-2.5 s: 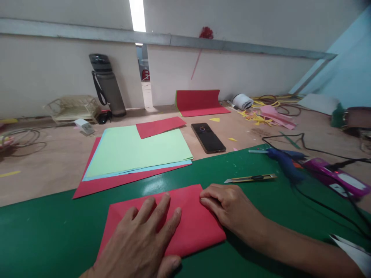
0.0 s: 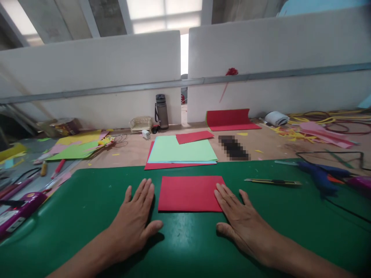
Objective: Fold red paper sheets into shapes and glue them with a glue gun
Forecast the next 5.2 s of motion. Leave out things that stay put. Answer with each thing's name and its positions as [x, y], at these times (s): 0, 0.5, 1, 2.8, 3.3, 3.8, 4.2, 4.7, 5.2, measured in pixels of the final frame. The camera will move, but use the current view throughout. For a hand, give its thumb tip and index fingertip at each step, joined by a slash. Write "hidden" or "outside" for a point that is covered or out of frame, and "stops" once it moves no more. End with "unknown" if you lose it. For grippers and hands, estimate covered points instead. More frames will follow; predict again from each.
creased red paper sheet: [192, 194] [194, 194] [194, 195] [192, 181] stops
left hand: [166, 226]/[160, 187] [220, 267]/[215, 207] [196, 272]/[200, 214] [194, 196]/[188, 193] [196, 196]/[187, 194] [194, 196]/[187, 194] [202, 198]/[191, 196] [194, 194]/[189, 194] [183, 196]/[178, 197]
right hand: [215, 223]/[210, 194] [211, 238]/[206, 203] [229, 242]/[220, 214] [197, 197]/[206, 197] [210, 196]/[220, 196] [234, 193]/[244, 194] [210, 192]/[215, 196] stops

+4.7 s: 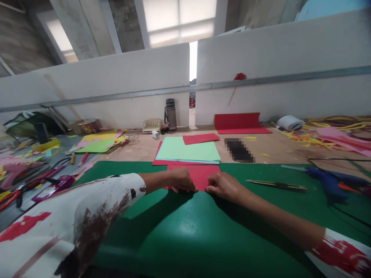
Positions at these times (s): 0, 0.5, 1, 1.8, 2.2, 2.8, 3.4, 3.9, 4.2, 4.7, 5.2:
creased red paper sheet: [195, 177] [194, 177] [193, 177] [193, 174] [194, 178] [193, 176] [194, 179] [193, 177] [194, 174] [193, 165] [193, 170]
left hand: [196, 189]/[191, 190] [185, 190]/[180, 191] [169, 189]/[160, 190] [194, 207]/[196, 192] [192, 203]/[197, 193] [202, 214]/[202, 186] [172, 170]/[172, 166] [175, 176]/[177, 170] [177, 178]/[178, 165] [175, 159]/[175, 160] [177, 162]/[175, 163]
right hand: [208, 189]/[212, 191] [208, 188]/[213, 192] [208, 188]/[215, 192] [200, 188]/[206, 191] [233, 188]/[238, 193] [199, 191]/[197, 176] [224, 168]/[221, 163] [217, 170]/[218, 156] [216, 171]/[217, 154] [220, 169]/[218, 158] [221, 163]/[219, 156]

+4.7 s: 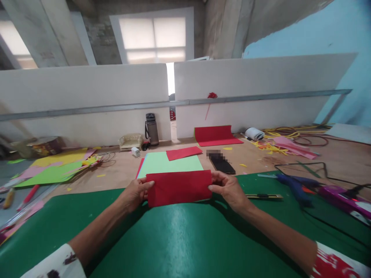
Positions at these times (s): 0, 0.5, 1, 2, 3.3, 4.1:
creased red paper sheet: [179, 188] [179, 193] [177, 194] [186, 202] [181, 205] [182, 199]
left hand: [159, 183]/[159, 182] [161, 187]/[159, 187] [161, 186]/[159, 184] [157, 190]/[157, 193] [169, 211]/[171, 220] [164, 186]/[161, 188]
right hand: [208, 189]/[204, 176] [207, 182]/[205, 173] [207, 182]/[204, 175] [208, 179]/[207, 179] [199, 208]/[186, 203] [204, 197]/[200, 202]

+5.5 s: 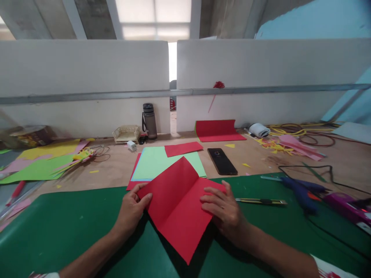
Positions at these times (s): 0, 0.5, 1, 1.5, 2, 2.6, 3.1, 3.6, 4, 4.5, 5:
creased red paper sheet: [181, 205] [183, 205] [182, 216] [179, 219] [177, 210] [179, 205] [180, 206] [179, 205] [178, 207] [177, 208] [175, 210]
left hand: [154, 192]/[150, 186] [153, 227]/[157, 191] [153, 246]/[164, 242] [152, 249]/[158, 249] [154, 225]/[150, 225] [188, 259]/[194, 230] [189, 266]/[192, 227] [191, 269]/[188, 224] outside/[189, 225] outside/[189, 224] outside/[189, 231]
right hand: [209, 208]/[203, 211] [205, 225]/[200, 229] [215, 233]/[206, 222] [214, 255]/[211, 253] [205, 215]/[206, 220] [202, 211]/[201, 215] [200, 211]/[202, 218] [198, 212]/[204, 220] [197, 210]/[205, 219] [197, 210]/[206, 220] [210, 215]/[212, 213]

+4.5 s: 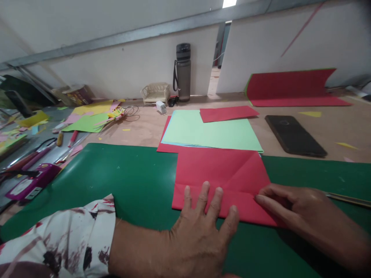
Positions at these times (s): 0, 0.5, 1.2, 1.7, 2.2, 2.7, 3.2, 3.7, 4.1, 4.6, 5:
creased red paper sheet: [221, 185] [217, 186] [216, 187] [215, 187] [217, 186] [223, 182] [222, 186] [224, 191] [230, 196] [225, 194] [221, 190]
left hand: outside/[239, 209] outside/[236, 214] outside/[236, 215] outside/[236, 214] outside/[237, 213] outside/[247, 215] outside/[230, 217] [187, 269]/[192, 212] [193, 239]/[192, 194] outside/[245, 232] outside/[239, 230]
right hand: [255, 195]/[266, 210] [277, 207]/[281, 205] [282, 210]/[293, 210] [278, 205]/[288, 209] [275, 203]/[278, 208] [281, 218]/[258, 210] [277, 271]/[268, 223] [286, 263]/[283, 226] [277, 254]/[284, 229] [264, 236]/[265, 242] [236, 226]/[257, 236]

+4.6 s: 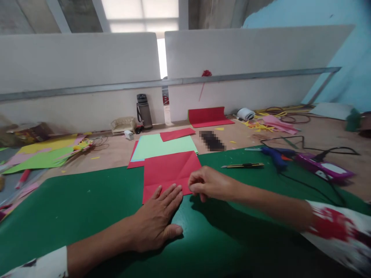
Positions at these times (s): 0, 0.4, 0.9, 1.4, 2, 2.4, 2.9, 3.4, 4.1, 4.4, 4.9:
creased red paper sheet: [172, 176] [171, 176] [173, 177] [175, 165] stops
right hand: [192, 190]/[194, 194] [184, 197]/[191, 194] [204, 191]/[212, 191] [196, 191]/[190, 186] [191, 187]/[186, 185] stops

